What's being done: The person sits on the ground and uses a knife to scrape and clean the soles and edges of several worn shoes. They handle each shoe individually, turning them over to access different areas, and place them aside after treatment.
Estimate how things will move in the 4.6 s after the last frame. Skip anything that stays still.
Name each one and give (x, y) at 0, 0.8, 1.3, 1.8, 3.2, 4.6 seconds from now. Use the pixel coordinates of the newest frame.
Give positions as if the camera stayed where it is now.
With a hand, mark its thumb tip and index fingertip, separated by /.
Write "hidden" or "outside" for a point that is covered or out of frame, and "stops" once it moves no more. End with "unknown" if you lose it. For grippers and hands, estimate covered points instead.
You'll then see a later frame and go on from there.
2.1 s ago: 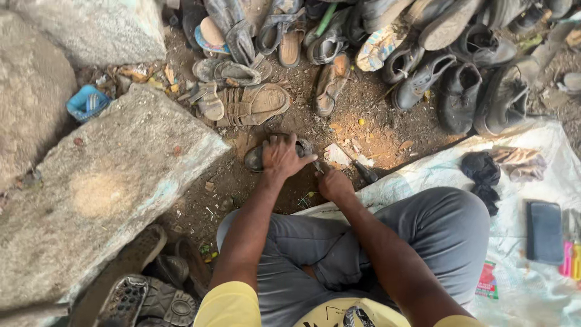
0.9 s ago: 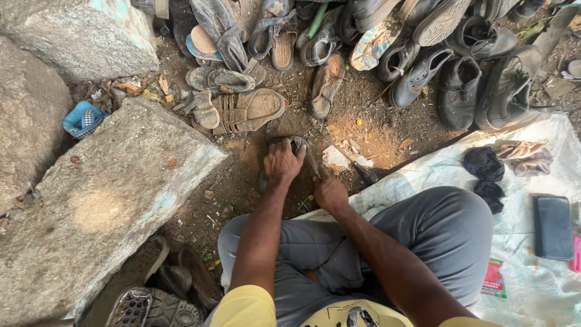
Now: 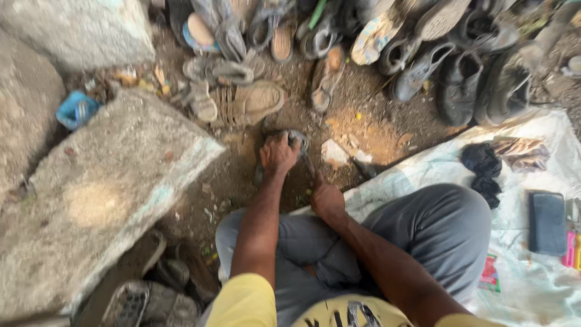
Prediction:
knife with blue-trimmed handle: (313, 174) (307, 177) (308, 176) (312, 165) (308, 150) hidden
left hand: (298, 145)/(284, 137) (291, 138)/(280, 135) (303, 150)/(282, 127) (282, 136)/(271, 128) stops
right hand: (314, 186)/(320, 173) (304, 185)/(310, 173) (307, 183)/(312, 170) (312, 172)/(316, 159) (303, 158)/(308, 161) (294, 168)/(298, 166)

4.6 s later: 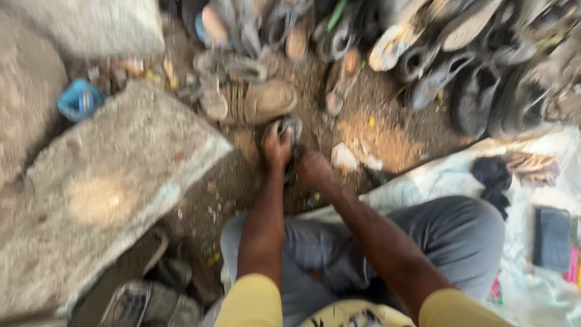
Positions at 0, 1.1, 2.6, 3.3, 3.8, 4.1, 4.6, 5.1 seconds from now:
knife with blue-trimmed handle: hidden (311, 182) (305, 186) (308, 203) (319, 180) (324, 187) (332, 163) (342, 186)
small worn black shoe: (286, 146) (292, 150) (288, 145) (292, 150) (289, 146) (295, 153) (305, 140) (310, 144)
left hand: (291, 131)/(281, 125) (308, 162)/(284, 130) (297, 146)/(278, 134) (295, 137)/(278, 130) (302, 146)/(271, 129) (314, 163)/(311, 143) (325, 133)/(319, 138) (326, 135)/(322, 141)
right hand: (304, 168)/(307, 166) (311, 187)/(313, 175) (305, 195)/(309, 194) (304, 209)/(309, 197) (326, 185)/(322, 177) (325, 193)/(331, 189) (341, 173)/(343, 177) (344, 195)/(349, 186)

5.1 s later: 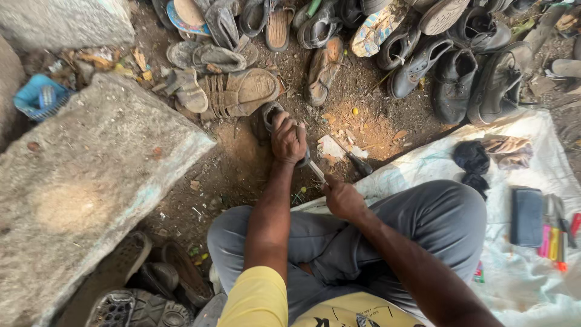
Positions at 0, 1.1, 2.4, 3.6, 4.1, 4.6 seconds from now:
knife with blue-trimmed handle: (320, 175) (309, 169) (311, 168) (312, 172) (306, 179) (307, 166)
small worn black shoe: (286, 134) (268, 151) stops
left hand: (302, 124)/(298, 130) (294, 160)/(277, 148) (298, 153)/(279, 146) (297, 150)/(275, 148) (295, 146)/(277, 147) (282, 136)/(268, 145)
right hand: (322, 184)/(327, 174) (311, 174)/(312, 169) (310, 171)/(313, 167) (309, 174)/(314, 172) (303, 184)/(310, 173) (304, 170)/(308, 162)

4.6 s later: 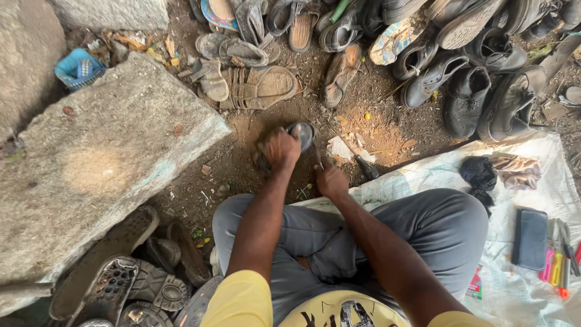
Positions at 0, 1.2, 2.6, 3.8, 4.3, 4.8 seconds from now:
knife with blue-trimmed handle: (320, 162) (316, 165) (316, 163) (292, 194) (348, 128) (384, 110)
small worn black shoe: (286, 146) (287, 145) (284, 145) (284, 148) (292, 139) (342, 132)
brown detached shoe sole: hidden hidden (309, 131) (291, 158) stops
left hand: (299, 130)/(285, 139) (295, 132)/(285, 128) (303, 133)/(289, 124) (287, 117)/(273, 118) (263, 119)/(261, 127) (285, 135)/(275, 137)
right hand: (316, 165)/(321, 159) (315, 174)/(318, 166) (318, 170)/(321, 160) (293, 201)/(298, 197) (332, 141)/(348, 128) (370, 122)/(376, 120)

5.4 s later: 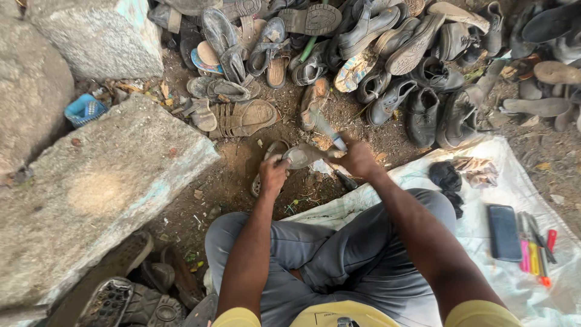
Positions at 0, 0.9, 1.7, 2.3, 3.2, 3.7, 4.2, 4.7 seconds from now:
knife with blue-trimmed handle: (332, 136) (404, 88) (323, 126) (309, 122) (313, 126) (384, 107) (446, 90) (475, 108)
brown detached shoe sole: (271, 163) (268, 159) (204, 251) outside outside outside stops
gray sneaker with white stripes: (458, 116) (458, 116) (458, 116) (458, 116) (458, 116) (458, 116) (458, 116) (476, 97)
left hand: (287, 161)/(285, 158) (274, 173)/(260, 166) (159, 260)/(132, 266) outside outside (283, 200)/(270, 192) (298, 160)/(294, 159) (302, 157)/(299, 157)
right hand: (339, 150)/(347, 134) (414, 99)/(407, 94) (328, 141)/(333, 127) (316, 140)/(317, 120) (316, 142)/(323, 123) (344, 148)/(345, 145) (425, 106)/(434, 106) (467, 117)/(474, 118)

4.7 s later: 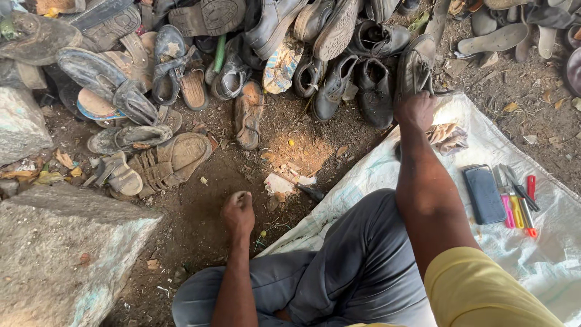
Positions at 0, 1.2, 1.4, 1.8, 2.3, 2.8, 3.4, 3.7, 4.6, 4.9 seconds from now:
knife with blue-trimmed handle: (417, 84) (256, 177) (252, 187) (254, 190) (274, 150) (314, 116) (294, 120) (272, 144) (252, 185) (258, 185)
gray sneaker with white stripes: (415, 73) (217, 189) (210, 200) (214, 191) (187, 124) (177, 130) stops
blue-gray lace-up shoe: (334, 87) (334, 87) (334, 87) (334, 87) (334, 87) (334, 87) (254, 171) (215, 204) stops
left hand: (248, 193)/(244, 192) (185, 224)/(196, 220) (180, 230)/(182, 233) (214, 232)/(202, 227) (198, 178)/(184, 173) (307, 133)/(301, 129) (266, 196)/(263, 193) (281, 209)/(269, 205) (231, 217)/(199, 194) (231, 208)/(202, 193)
right hand: (410, 96)/(418, 95) (255, 199)/(258, 184) (251, 202)/(255, 188) (255, 204)/(256, 183) (279, 181)/(273, 151) (307, 133)/(304, 116) (289, 141)/(286, 126) (273, 164)/(270, 150) (254, 193)/(259, 188) (262, 191)/(267, 192)

